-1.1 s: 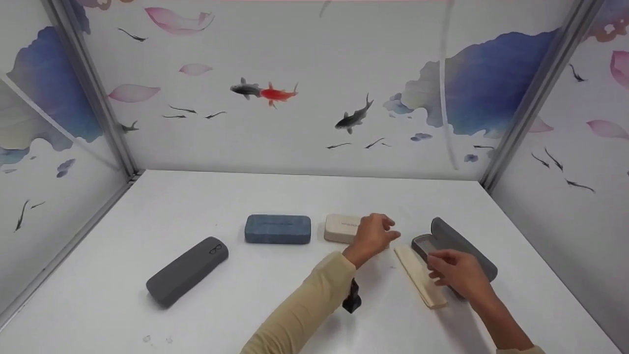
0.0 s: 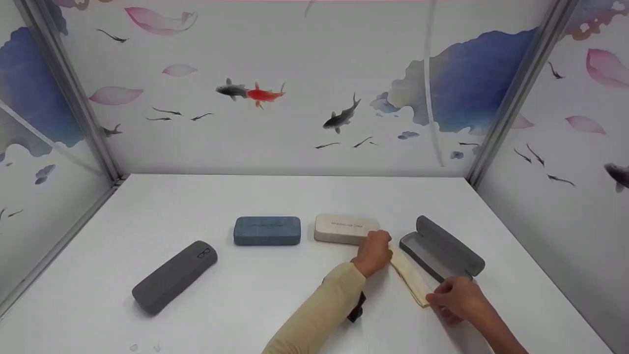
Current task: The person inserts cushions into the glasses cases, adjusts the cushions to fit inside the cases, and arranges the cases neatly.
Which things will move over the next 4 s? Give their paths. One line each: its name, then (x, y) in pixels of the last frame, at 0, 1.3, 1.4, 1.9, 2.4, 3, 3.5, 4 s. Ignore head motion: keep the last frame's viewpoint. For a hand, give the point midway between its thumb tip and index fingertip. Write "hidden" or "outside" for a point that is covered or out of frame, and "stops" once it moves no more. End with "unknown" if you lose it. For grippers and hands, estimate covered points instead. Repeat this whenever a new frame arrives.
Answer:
cream folded cloth cushion: (409, 274) (438, 255) (438, 256) (437, 260) (441, 264) stops
left hand: (391, 247) (414, 234) (413, 235) (413, 226) (424, 208) (431, 226) (424, 229) (422, 236)
right hand: (435, 298) (474, 271) (475, 272) (478, 274) (495, 251) (484, 258) (476, 259) (476, 261)

